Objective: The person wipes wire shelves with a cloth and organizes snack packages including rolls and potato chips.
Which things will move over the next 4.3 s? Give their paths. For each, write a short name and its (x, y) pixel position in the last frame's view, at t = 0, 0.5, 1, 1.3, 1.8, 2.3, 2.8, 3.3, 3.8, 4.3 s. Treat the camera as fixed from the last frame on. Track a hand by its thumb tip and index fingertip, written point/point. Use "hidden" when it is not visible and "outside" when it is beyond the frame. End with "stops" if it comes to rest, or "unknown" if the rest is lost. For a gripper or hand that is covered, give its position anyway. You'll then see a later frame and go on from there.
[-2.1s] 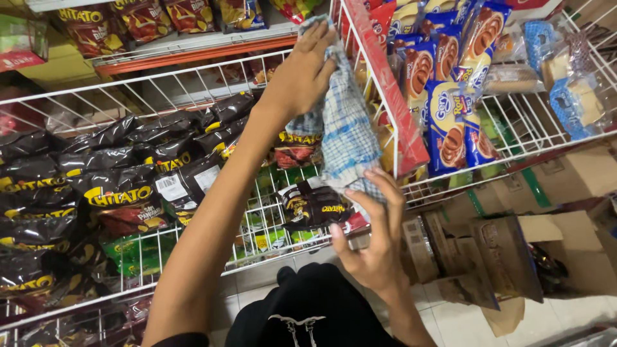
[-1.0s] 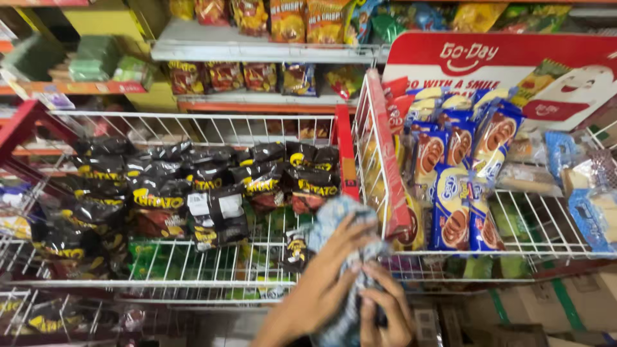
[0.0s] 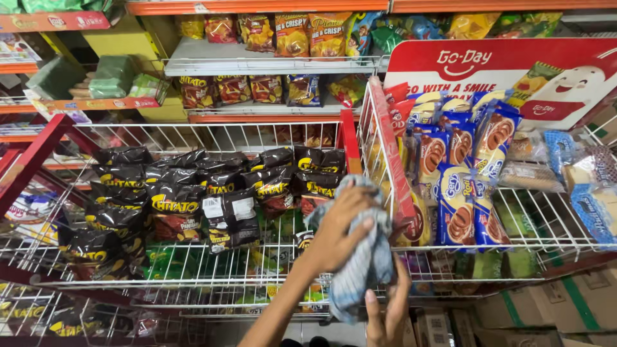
blue and white checked cloth: (362, 249) (355, 264) (363, 273) (359, 249) (365, 269) (358, 260) (361, 242) (368, 235) (363, 293) (390, 297)
left hand: (371, 225)/(375, 211) (379, 257)/(374, 245) (379, 264)/(373, 249) (370, 210)/(368, 200) (379, 254)/(374, 243) (375, 263)/(370, 248) (378, 221)/(379, 207) (381, 204)/(380, 193) (350, 313)/(358, 283) (357, 271)/(348, 242)
right hand: (371, 290)/(394, 256) (344, 298)/(360, 269) (337, 292)/(346, 267) (337, 297)/(342, 273) (339, 304)/(344, 282) (342, 301)/(347, 283) (335, 288)/(340, 273) (340, 281)/(344, 268) (348, 321)/(351, 306) (387, 341)/(384, 320)

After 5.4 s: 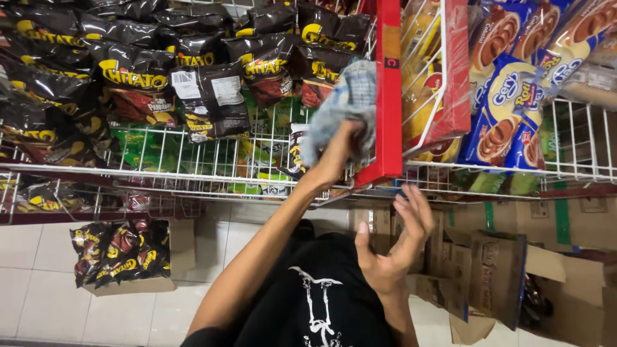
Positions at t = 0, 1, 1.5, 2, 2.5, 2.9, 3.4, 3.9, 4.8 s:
blue and white checked cloth: (342, 116) (352, 143) (344, 152) (339, 140) (347, 180) (362, 191) (376, 177) (360, 180) (359, 202)
dark Chitato chip bag: (301, 151) (301, 151) (301, 151) (301, 151) (301, 151) (301, 151) (301, 151) (301, 151) (325, 122)
left hand: (355, 155)/(361, 138) (360, 184)/(368, 163) (338, 196)/(353, 179) (356, 163)/(356, 159) (348, 251)/(371, 213) (353, 243)/(361, 224) (364, 189)/(360, 146) (318, 206)/(346, 166) (311, 117)/(338, 105)
right hand: (362, 220)/(400, 202) (358, 215)/(395, 194) (355, 217)/(392, 190) (350, 221)/(382, 191) (378, 225)/(412, 188) (416, 220)/(424, 202) (391, 212)/(406, 185) (363, 186)/(390, 192) (353, 205)/(377, 214)

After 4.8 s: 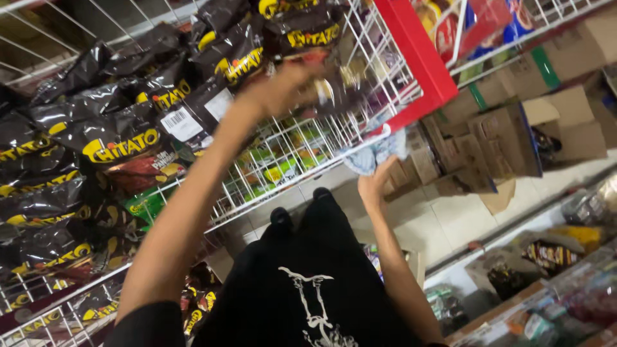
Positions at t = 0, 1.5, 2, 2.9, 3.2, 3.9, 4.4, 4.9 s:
blue and white checked cloth: (376, 149) (363, 169) (296, 188) (299, 145) (293, 176) (294, 183) (307, 153) (319, 163)
dark Chitato chip bag: (337, 89) (321, 98) stops
left hand: (310, 94)/(330, 69) (295, 236)/(301, 194) (248, 231)/(243, 202) (246, 236)/(239, 218) (247, 238)/(241, 214) (250, 231)/(243, 215) (266, 215)/(246, 191) (327, 195)/(286, 126)
right hand: (374, 155)/(396, 152) (363, 175)/(376, 164) (289, 176)/(300, 164) (305, 159)/(288, 145) (296, 168)/(298, 166) (293, 180)/(291, 168) (318, 169)/(323, 154) (331, 155)/(321, 144)

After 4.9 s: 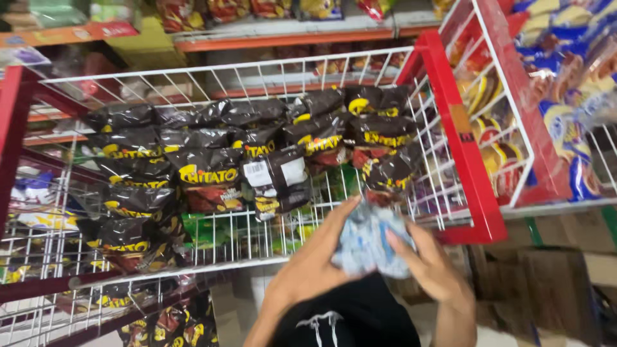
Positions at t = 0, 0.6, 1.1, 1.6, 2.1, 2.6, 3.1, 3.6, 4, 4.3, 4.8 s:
blue and white checked cloth: (371, 241) (335, 210) (348, 236) (331, 232) (298, 214) (309, 239) (288, 252) (308, 217) (324, 234) (319, 236) (304, 257)
left hand: (371, 274)/(355, 201) (347, 241)/(327, 214) (344, 245)/(321, 206) (327, 238)/(317, 219) (324, 241)/(304, 223) (315, 243)/(299, 227) (288, 269)/(279, 222) (315, 220)/(301, 225) (322, 232)/(327, 226) (325, 241)/(316, 235) (336, 283)/(319, 271)
right hand: (383, 238)/(375, 223) (349, 239)/(338, 225) (363, 229)/(358, 232) (335, 241)/(334, 240) (324, 234)/(317, 223) (323, 242)/(314, 237) (318, 283)/(308, 245) (335, 258)/(343, 250) (342, 255)/(350, 255) (345, 256)/(350, 257) (354, 256)/(360, 244)

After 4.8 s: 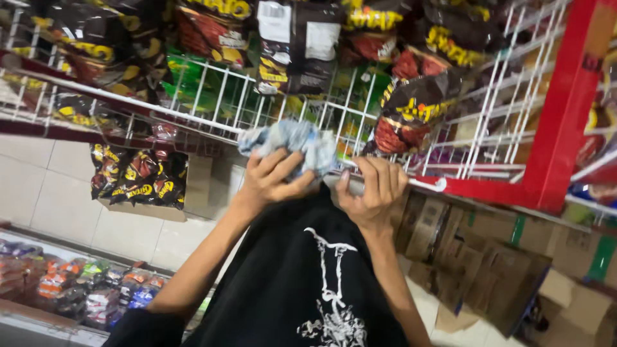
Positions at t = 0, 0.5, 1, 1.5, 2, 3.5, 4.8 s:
blue and white checked cloth: (292, 149) (303, 172) (328, 160) (361, 162) (423, 205) (339, 172) (281, 148)
left hand: (315, 189)/(303, 170) (304, 189)/(308, 185) (317, 185)/(327, 174) (351, 194)/(364, 185) (392, 227)/(413, 200) (330, 169)/(345, 149) (313, 186)/(324, 149)
right hand: (346, 168)/(359, 158) (360, 171)/(360, 156) (355, 166)/(364, 155) (386, 217)/(406, 207) (422, 213)/(445, 196) (349, 167)/(358, 145) (318, 154)/(326, 141)

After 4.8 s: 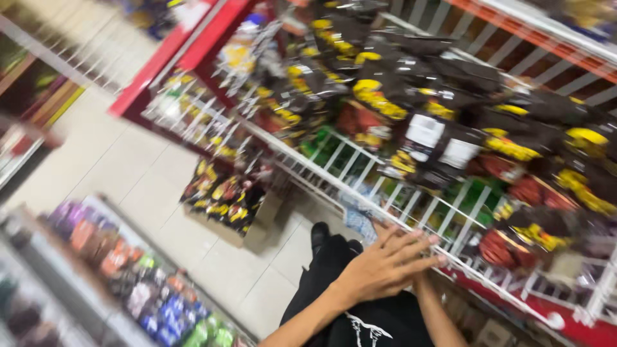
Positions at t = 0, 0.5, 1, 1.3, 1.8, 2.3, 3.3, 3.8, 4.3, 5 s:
blue and white checked cloth: (359, 216) (359, 213) (319, 188) (321, 195) (264, 162) (186, 4) (243, 10) (281, 7) (258, 45) (282, 114)
left hand: (409, 276)/(439, 252) (344, 256)/(352, 225) (293, 236)/(299, 218) (260, 211)/(270, 195) (269, 195)/(278, 178) (207, 74)/(197, 23) (236, 47)/outside outside (262, 47)/outside (265, 148)/(264, 128)
right hand: (393, 236)/(402, 226) (356, 204)/(354, 197) (318, 182)/(325, 181) (315, 180)/(323, 185) (281, 179)/(303, 163) (217, 74)/(239, 25) (348, 175)/(354, 193) (349, 192)/(365, 183) (364, 195)/(373, 177) (293, 158)/(303, 144)

